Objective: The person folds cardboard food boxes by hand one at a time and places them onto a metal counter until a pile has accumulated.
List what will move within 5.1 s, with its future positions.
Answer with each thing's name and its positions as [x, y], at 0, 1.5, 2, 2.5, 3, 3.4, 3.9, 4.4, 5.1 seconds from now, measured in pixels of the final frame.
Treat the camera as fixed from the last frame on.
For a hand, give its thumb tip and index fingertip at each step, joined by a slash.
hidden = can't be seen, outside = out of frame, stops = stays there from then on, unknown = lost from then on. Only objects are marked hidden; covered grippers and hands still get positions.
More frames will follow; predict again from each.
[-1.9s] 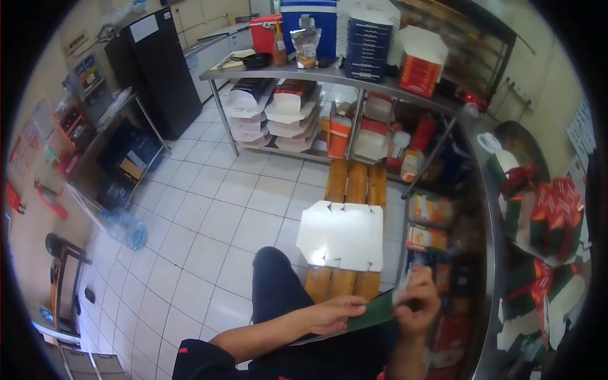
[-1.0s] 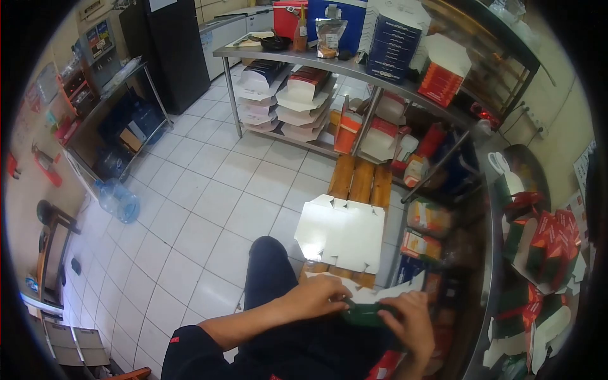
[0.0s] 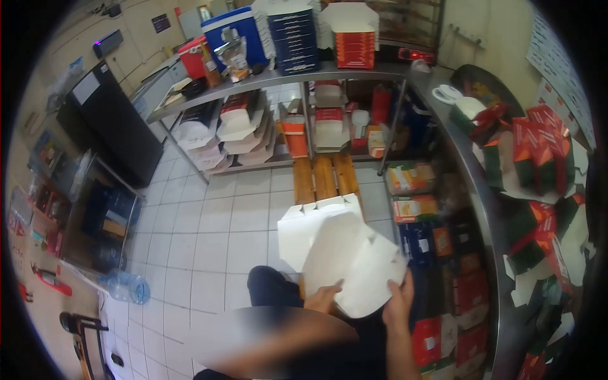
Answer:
red and green cardboard food box: [353, 266] [374, 227] [338, 292] [364, 288] [546, 272] [577, 239] stops
red and green cardboard food box: [309, 223] [309, 223] [309, 223] [309, 223] [309, 223] [333, 233] [362, 234] [374, 317] [382, 290]
left hand: [346, 323]/[345, 283] [329, 306]/[322, 308] [330, 296]/[314, 303] [354, 300]/[337, 304] [346, 255]/[340, 238] [340, 268]/[342, 248] [336, 257]/[334, 252] [347, 311]/[354, 306] [339, 313]/[345, 301]
right hand: [387, 282]/[392, 265] [385, 289]/[382, 266] [358, 295]/[365, 280] [366, 306]/[368, 290] [510, 308]/[544, 330] [472, 305]/[512, 304] [385, 289]/[409, 258] [380, 333]/[395, 309] [392, 301]/[394, 289]

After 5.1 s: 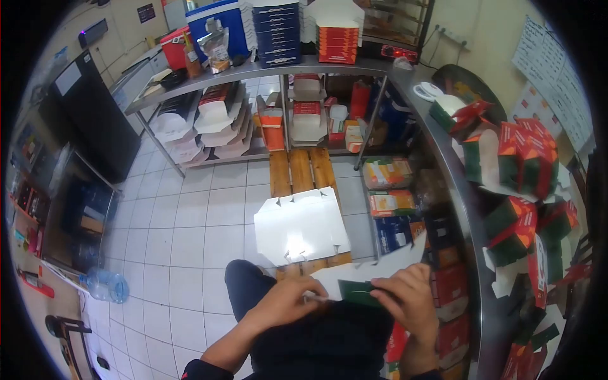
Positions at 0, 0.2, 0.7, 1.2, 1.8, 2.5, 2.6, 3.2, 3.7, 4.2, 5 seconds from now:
red and green cardboard food box: [366, 283] [361, 284] [324, 284] [335, 268] [287, 272] [311, 271] [310, 273] [354, 271] [350, 270] [375, 275] hidden
left hand: [321, 307]/[327, 295] [324, 304]/[329, 292] [334, 310]/[342, 275] [334, 312]/[334, 275] [307, 267]/[321, 264] [313, 288]/[332, 281] [320, 294]/[339, 288] [311, 291]/[315, 293] [315, 283]/[308, 288] [297, 273]/[292, 256] [315, 239]/[312, 236]
right hand: [375, 295]/[378, 282] [375, 293]/[377, 282] [353, 296]/[355, 291] [381, 274]/[384, 256] [346, 301]/[345, 278] [338, 320]/[341, 291] [339, 313]/[346, 283] [388, 278]/[382, 248] [365, 270]/[374, 254] [346, 309]/[359, 270] [446, 299]/[463, 284]

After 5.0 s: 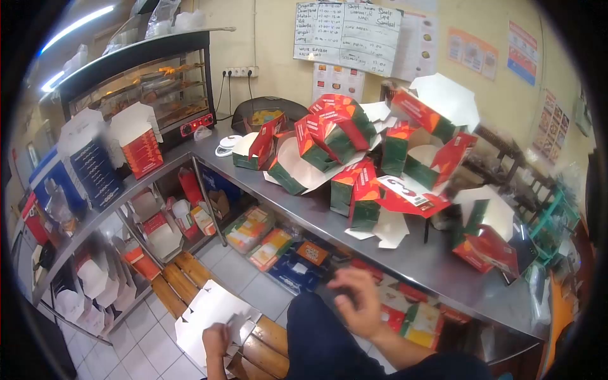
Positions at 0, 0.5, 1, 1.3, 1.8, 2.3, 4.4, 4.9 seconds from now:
red and green cardboard food box: [217, 321] [264, 349] [267, 358] [268, 346] [257, 360] [245, 350] hidden hidden
red and green cardboard food box: [486, 231] [486, 231] [486, 231] [486, 231] [486, 231] [486, 231] hidden [477, 242]
left hand: [227, 328]/[223, 328] [264, 373]/[259, 367] [257, 365]/[239, 356] [266, 377]/[251, 358] [262, 376]/[252, 378] [265, 371]/[246, 354] unknown
right hand: [336, 300]/[338, 280] [266, 334]/[258, 315] [267, 352]/[256, 339] [275, 345]/[263, 336] [272, 362]/[265, 356] [267, 327]/[268, 306] unknown

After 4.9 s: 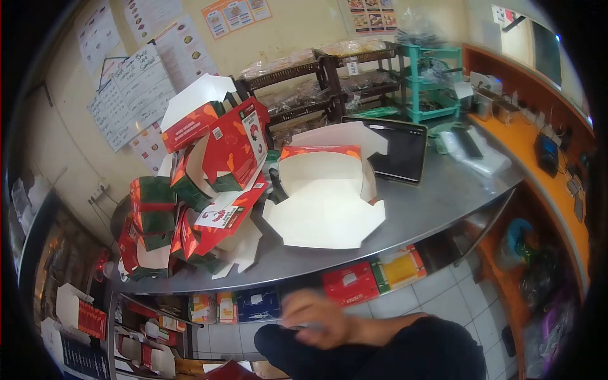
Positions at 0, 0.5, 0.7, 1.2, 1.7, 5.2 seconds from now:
red and green cardboard food box: hidden outside outside outside [184, 183] hidden
red and green cardboard food box: outside outside outside outside outside [222, 377]

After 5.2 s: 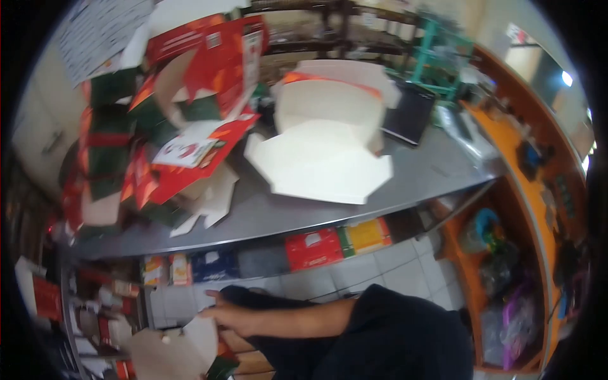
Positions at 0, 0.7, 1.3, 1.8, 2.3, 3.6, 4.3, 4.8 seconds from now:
red and green cardboard food box: [185, 353] outside [180, 377] outside [137, 264] hidden hidden hidden
left hand: [227, 379]/[200, 375] outside outside outside outside outside outside/[234, 379] outside
right hand: [205, 314]/[204, 304] [217, 378]/outside outside/[187, 365] outside/[179, 377] [178, 347]/[128, 315] [220, 378]/[193, 362] outside outside

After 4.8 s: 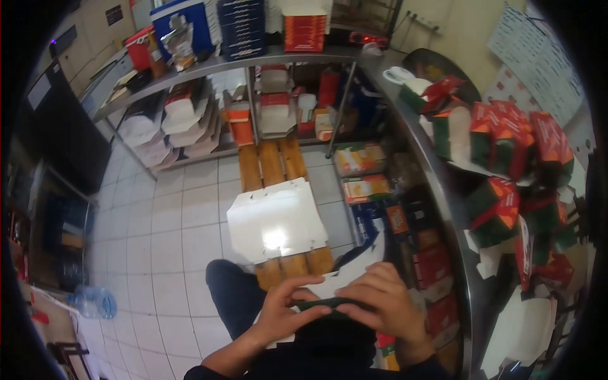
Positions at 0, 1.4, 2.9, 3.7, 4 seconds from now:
red and green cardboard food box: [337, 290] [302, 266] hidden [359, 276] [538, 285]
left hand: [327, 317]/[323, 277] [309, 286]/[298, 257] unknown
right hand: [344, 312]/[343, 296] [344, 278]/[338, 263] unknown

